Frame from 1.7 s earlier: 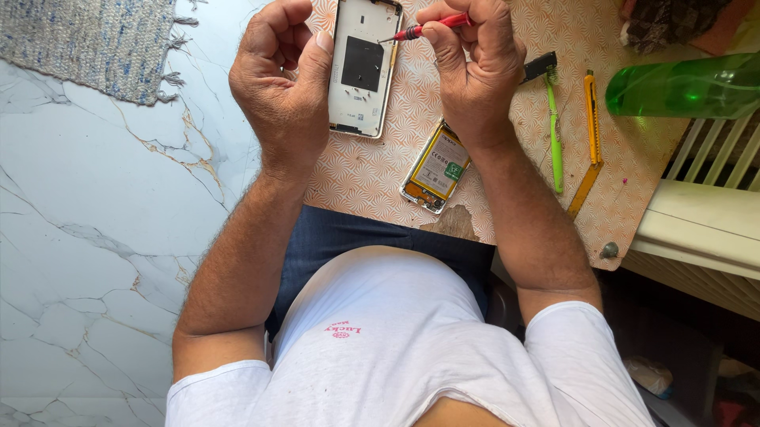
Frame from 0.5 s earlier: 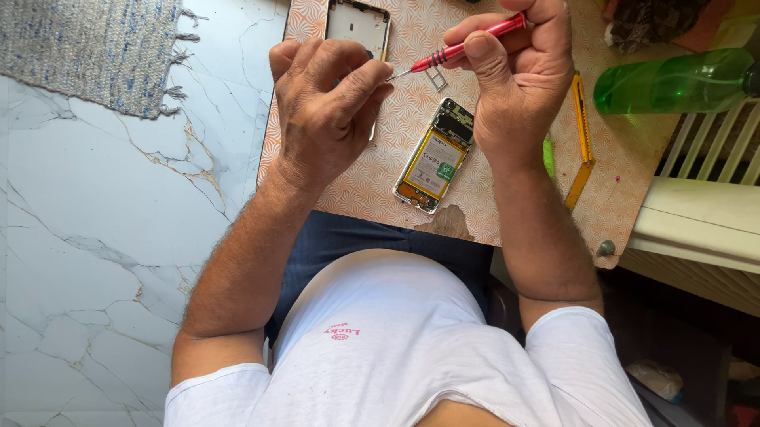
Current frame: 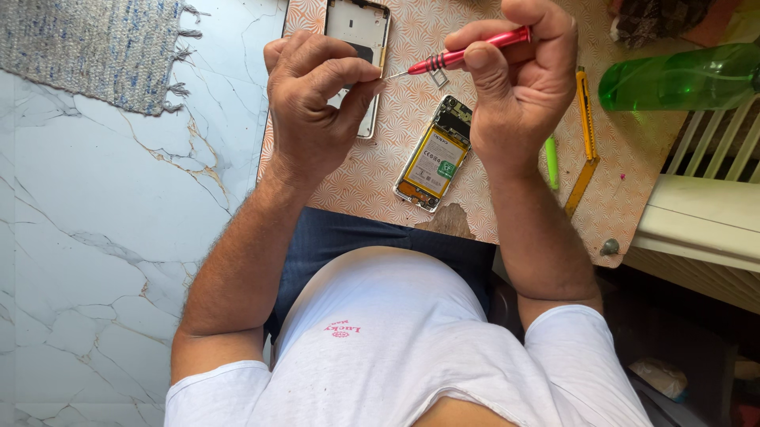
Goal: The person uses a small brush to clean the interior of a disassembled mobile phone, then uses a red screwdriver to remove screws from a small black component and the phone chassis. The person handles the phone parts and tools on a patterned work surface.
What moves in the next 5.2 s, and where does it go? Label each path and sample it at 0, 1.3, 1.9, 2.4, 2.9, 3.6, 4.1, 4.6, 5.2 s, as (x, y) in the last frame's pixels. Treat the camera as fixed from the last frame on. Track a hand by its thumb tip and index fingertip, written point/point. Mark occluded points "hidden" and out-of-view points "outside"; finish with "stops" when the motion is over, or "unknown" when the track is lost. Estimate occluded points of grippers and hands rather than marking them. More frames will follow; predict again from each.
red precision screwdriver: (463, 55) (448, 66) (509, 93) (523, 142) (527, 140) (535, 153) (525, 139) (520, 138) (514, 138)
left hand: (386, 81)/(376, 78) (382, 77)/(369, 83) (395, 111)/(380, 73) (459, 214)/(441, 131) (463, 215)/(434, 139) (457, 200)/(423, 139) (459, 213)/(434, 134) stops
right hand: (477, 50)/(510, 11) (450, 68)/(489, 30) (517, 95)/(562, 66) (530, 149)/(562, 135) (533, 145)/(569, 133) (547, 160)/(590, 146) (532, 144)/(563, 131) (525, 146)/(564, 126) (517, 146)/(548, 127)

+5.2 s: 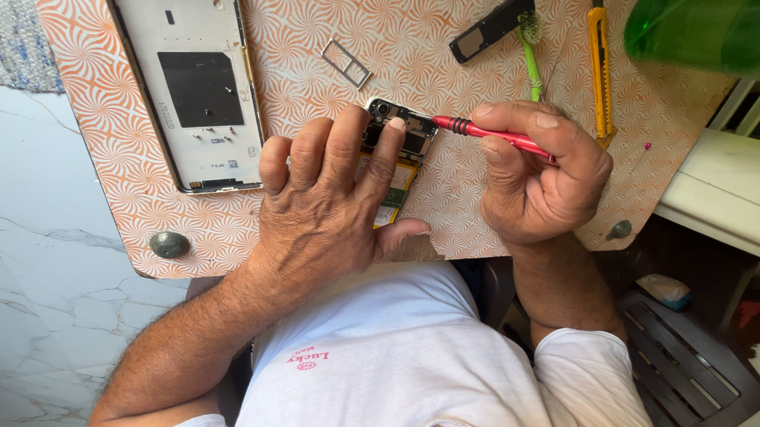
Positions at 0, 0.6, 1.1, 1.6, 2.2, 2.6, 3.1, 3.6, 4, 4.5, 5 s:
red precision screwdriver: (487, 133) (489, 136) (485, 137) (488, 137) (480, 130) (466, 115) (464, 105) (453, 103) (460, 107) (454, 102) (453, 102)
left hand: (431, 226)/(389, 123) (434, 228)/(392, 122) (434, 226)/(392, 121) (434, 225)/(392, 122) (435, 225)/(394, 118) (436, 209)/(395, 106) (433, 200)/(392, 97) stops
right hand: (491, 143)/(534, 117) (490, 147)/(534, 117) (483, 147)/(529, 119) (488, 150)/(534, 116) (472, 141)/(514, 106) (466, 118)/(494, 81) (442, 115)/(468, 75) (454, 96)/(466, 54) (446, 111)/(467, 61) (458, 90)/(463, 56) (459, 94)/(466, 61)

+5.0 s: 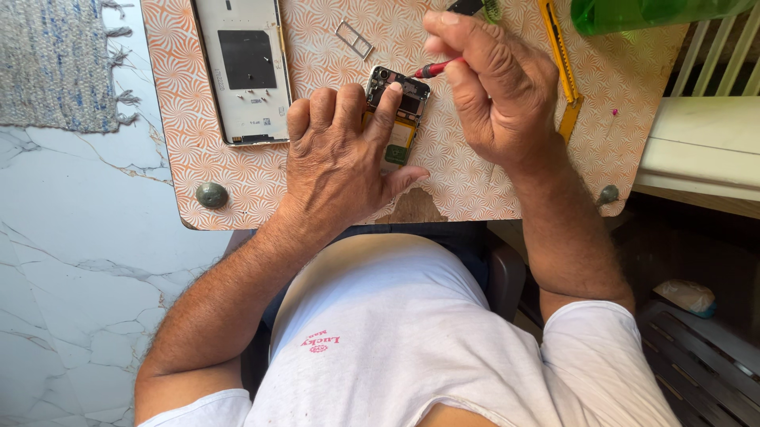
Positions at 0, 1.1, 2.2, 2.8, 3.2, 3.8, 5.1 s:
red precision screwdriver: (441, 68) (443, 62) (454, 64) (325, 34) (316, 39) (424, 9) (438, 70)
left hand: (430, 175)/(389, 87) (433, 174)/(391, 85) (440, 173)/(407, 78) (449, 212)/(414, 183) (452, 215)/(415, 190) (361, 121)/(346, 124) (360, 111)/(348, 114)
right hand: (445, 63)/(447, 30) (434, 63)/(446, 16) (448, 62)/(461, 25) (321, 30)/outside (304, 43)/outside outside (443, 67)/(472, 0)

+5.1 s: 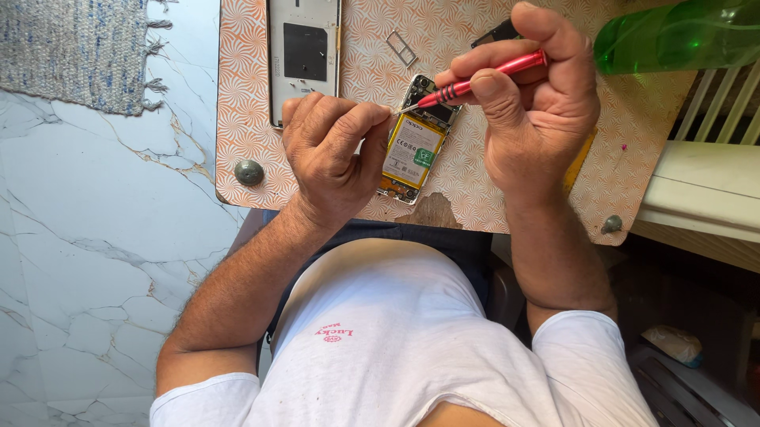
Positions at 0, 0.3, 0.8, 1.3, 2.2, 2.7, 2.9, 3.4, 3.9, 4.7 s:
red precision screwdriver: (475, 83) (472, 82) (467, 95) (518, 102) (521, 121) (517, 117) (517, 117) (514, 116) (504, 108) (496, 98)
left hand: (394, 115)/(384, 115) (392, 114)/(385, 117) (391, 117)/(383, 120) (426, 157)/(412, 117) (428, 174)/(407, 111) unknown
right hand: (481, 80)/(514, 25) (475, 84)/(510, 23) (465, 100)/(507, 41) (520, 100)/(568, 60) (525, 124)/(574, 88) (517, 120)/(562, 88) (516, 120)/(560, 88) (516, 119)/(559, 87) (495, 114)/(522, 78) (502, 99)/(509, 65)

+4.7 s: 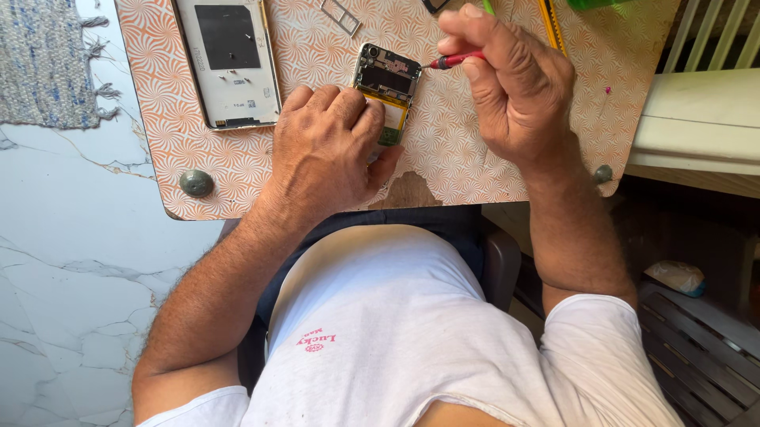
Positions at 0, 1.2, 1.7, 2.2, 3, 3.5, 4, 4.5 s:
red precision screwdriver: (458, 58) (459, 57) (455, 57) (448, 60) (466, 51) (473, 38) outside outside
left hand: (393, 147)/(369, 118) (389, 142)/(367, 119) (387, 143)/(366, 119) (388, 139)/(366, 117) (408, 135)/(388, 109) (410, 137)/(390, 108) (426, 164)/(393, 160) (427, 164)/(394, 163)
right hand: (466, 58)/(466, 18) (467, 49)/(472, 8) (456, 47)/(466, 10) (452, 53)/(466, 8) (460, 43)/(473, 7) (476, 20)/outside outside outside

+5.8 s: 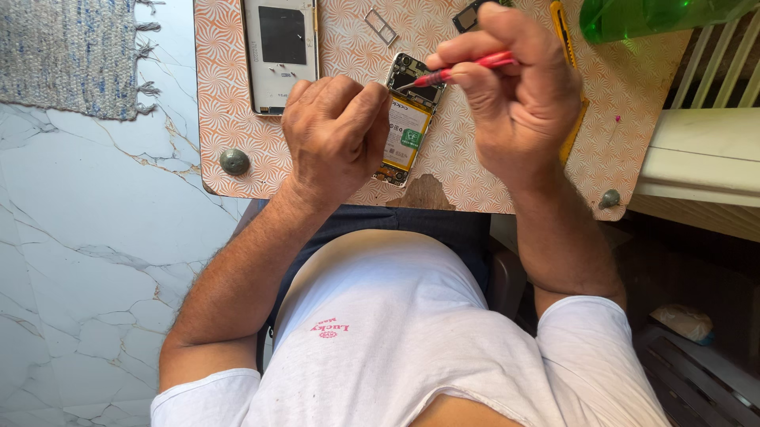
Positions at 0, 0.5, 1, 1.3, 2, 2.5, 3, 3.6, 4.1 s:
red precision screwdriver: (461, 71) (457, 85) (454, 87) (456, 87) (519, 60) (479, 76) (466, 78) stops
left hand: (388, 96)/(382, 94) (387, 102)/(377, 104) (388, 104)/(377, 110) (384, 104)/(376, 112) (412, 149)/(391, 115) (421, 155)/(398, 100) stops
right hand: (461, 75)/(486, 14) (464, 91)/(504, 25) (462, 89)/(497, 29) (460, 90)/(495, 32) (526, 63)/(576, 7) (485, 90)/(530, 38) (469, 89)/(499, 48) (465, 88)/(490, 52) (460, 85)/(484, 60)

